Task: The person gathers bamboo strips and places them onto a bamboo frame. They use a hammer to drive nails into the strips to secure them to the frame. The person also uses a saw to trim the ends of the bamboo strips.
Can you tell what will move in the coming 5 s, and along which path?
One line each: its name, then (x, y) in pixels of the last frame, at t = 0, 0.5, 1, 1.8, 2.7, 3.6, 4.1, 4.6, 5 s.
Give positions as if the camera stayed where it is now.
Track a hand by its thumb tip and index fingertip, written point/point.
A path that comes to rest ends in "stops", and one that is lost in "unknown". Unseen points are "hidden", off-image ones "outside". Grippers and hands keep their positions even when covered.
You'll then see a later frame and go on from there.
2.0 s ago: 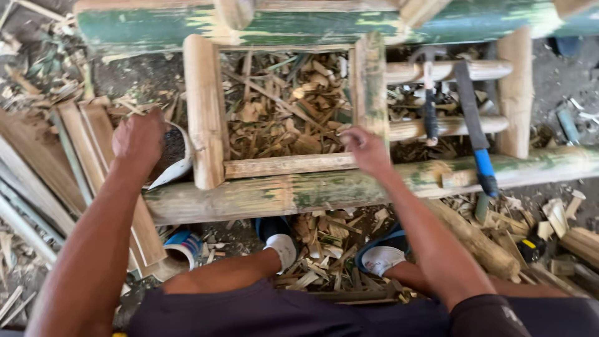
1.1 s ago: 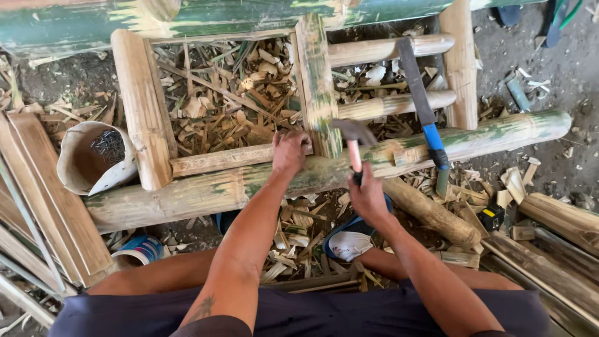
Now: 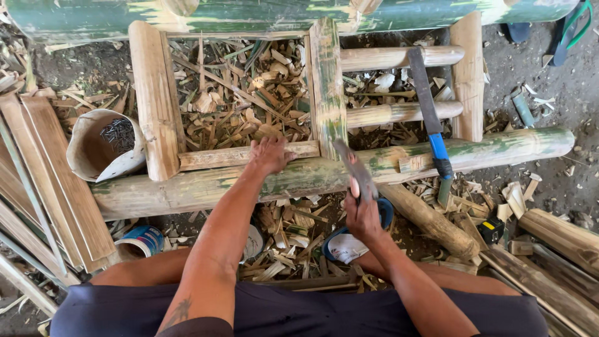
claw hammer with black grip: (356, 185) (352, 188) (338, 177) (336, 166) (193, 161) (198, 165) (210, 170) (192, 176) (190, 175)
left hand: (296, 153)/(285, 137) (298, 152)/(285, 136) (297, 151)/(283, 138) (297, 152)/(285, 137) (138, 135)/(139, 134) (100, 128)/(100, 126) (173, 164)/(168, 157) (178, 165)/(173, 158) (175, 164)/(175, 158)
right hand: (350, 198)/(362, 185) (347, 203)/(353, 194) (335, 186)/(342, 177) (337, 182)/(342, 184) (218, 173)/(229, 171) (219, 175)/(229, 170) (233, 181)/(239, 178) (217, 188)/(224, 186) (217, 187)/(225, 184)

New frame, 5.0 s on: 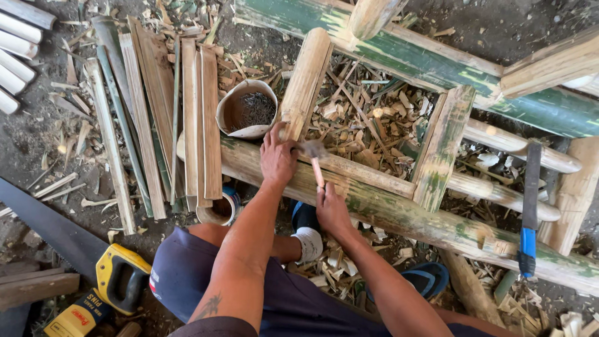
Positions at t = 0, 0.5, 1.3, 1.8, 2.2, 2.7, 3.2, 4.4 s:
claw hammer with black grip: (317, 171) (325, 170) (315, 172) (361, 187) (355, 186) (345, 181) (355, 169) (333, 169)
left hand: (297, 155)/(298, 150) (271, 134)/(275, 122) (254, 115)/(253, 115) (305, 125)/(309, 128) (320, 166)/(323, 152) (320, 166)/(321, 160) (305, 162)/(325, 139) (293, 119)/(297, 115)
right hand: (321, 190)/(327, 190) (322, 188)/(325, 187) (317, 186)/(325, 190) (363, 207)/(365, 210) (357, 206)/(362, 209) (350, 200)/(352, 205) (356, 190)/(357, 192) (336, 184)/(344, 186)

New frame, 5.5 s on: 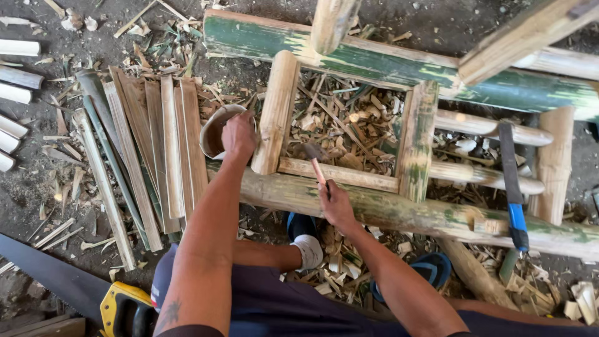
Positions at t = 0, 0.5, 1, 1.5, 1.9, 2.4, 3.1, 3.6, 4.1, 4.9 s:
claw hammer with black grip: (318, 172) (408, 200) (407, 206) (412, 198) (409, 200) (399, 204) (455, 138) (454, 148) stops
flat split bamboo strip: (194, 147) (194, 147) (194, 147) (194, 147) (194, 147) (194, 147) (194, 147) (194, 147) (194, 142) (316, 64)
left hand: (250, 127)/(254, 113) (367, 171)/(368, 164) (372, 188)/(373, 179) (361, 180)/(368, 170) (361, 182)/(359, 171) (361, 183)/(358, 167) (363, 184)/(361, 169) (271, 147)/(272, 146) (201, 167)/(189, 153) (287, 130)/(279, 112)
right hand: (319, 187)/(323, 192) (410, 215)/(410, 221) (411, 222)/(415, 227) (416, 221)/(416, 221) (408, 218)/(412, 218) (400, 219)/(407, 221) (444, 158)/(458, 148) (311, 185)/(310, 180) (283, 201)/(285, 194) (363, 160)/(351, 169)

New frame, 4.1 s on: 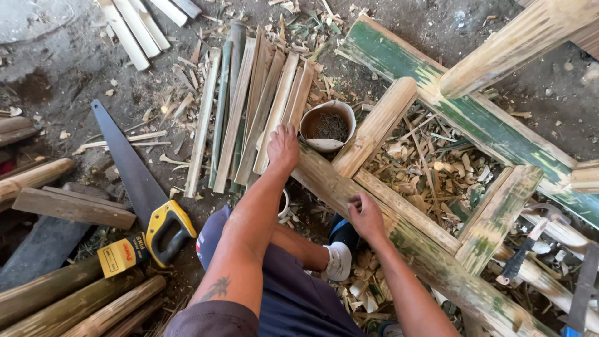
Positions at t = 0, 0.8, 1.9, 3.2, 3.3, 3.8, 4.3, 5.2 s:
machete with blue handle: (582, 298) (582, 298) (582, 298) (568, 307) (571, 315) outside (539, 330) (571, 333)
flat split bamboo strip: (296, 117) (452, 102) (430, 208) (431, 209) (430, 207) (484, 281) (482, 291) (516, 332)
left hand: (291, 141)/(287, 124) (394, 147)/(394, 128) (448, 232)/(461, 210) (466, 244)/(466, 222) (464, 245)/(464, 222) (534, 331)/(530, 302) (521, 334)/(521, 310) outside/(478, 328)
right hand: (349, 205)/(353, 200) (438, 207)/(419, 208) (487, 253)/(498, 259) outside outside outside outside outside

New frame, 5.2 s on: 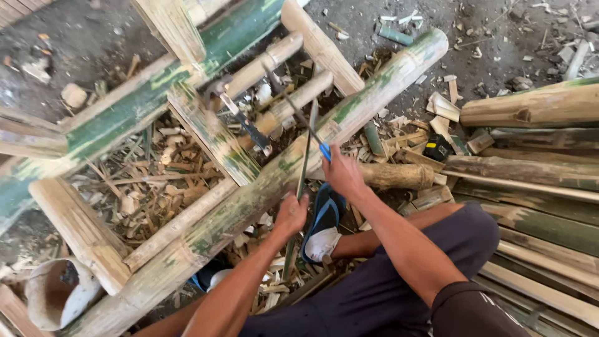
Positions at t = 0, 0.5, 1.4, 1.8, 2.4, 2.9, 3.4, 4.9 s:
machete with blue handle: (307, 124) (314, 109) (302, 126) (304, 110) stops
flat split bamboo strip: (304, 164) (315, 133) (294, 169) (206, 188) (173, 207) (176, 208) (135, 162) (164, 212)
left hand: (306, 193)/(298, 192) (298, 195)/(294, 184) (292, 196)/(279, 188) (223, 188)/(207, 175) (172, 201)/(168, 194) (171, 202)/(170, 196) (143, 202)/(146, 199) (58, 252)/(55, 253)
right hand: (323, 157)/(331, 149) (329, 154)/(339, 143) (323, 164)/(333, 157) (311, 138)/(317, 117) (217, 177)/(208, 164) (218, 178)/(211, 164) (198, 181)/(199, 180) (152, 239)/(143, 228)

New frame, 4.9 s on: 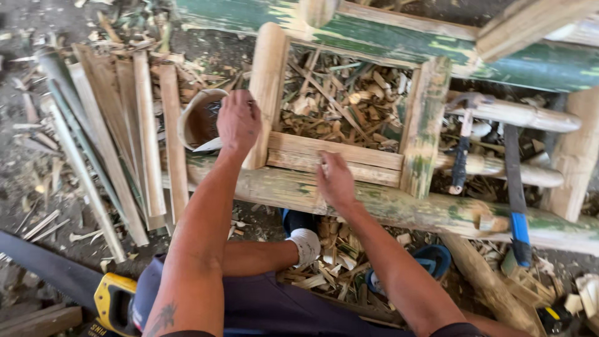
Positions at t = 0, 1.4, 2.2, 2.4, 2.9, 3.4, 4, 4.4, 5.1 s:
claw hammer with black grip: (464, 140) (464, 140) (432, 189) (431, 199) (420, 189) (419, 195) (375, 164) (293, 159) (295, 159)
left hand: (254, 105)/(249, 103) (340, 129)/(338, 123) (397, 163)/(398, 156) (396, 164)/(398, 157) (385, 157)/(396, 147) (383, 157)/(401, 136) (337, 140)/(342, 127) (232, 129)/(230, 123) (230, 123)/(233, 123)
right hand: (317, 166)/(321, 151) (427, 159)/(433, 150) (431, 213)/(438, 207) (429, 217)/(438, 209) (417, 216)/(424, 216) (421, 214)/(429, 206) (375, 190)/(378, 193) (300, 180)/(309, 179) (299, 178)/(310, 181)

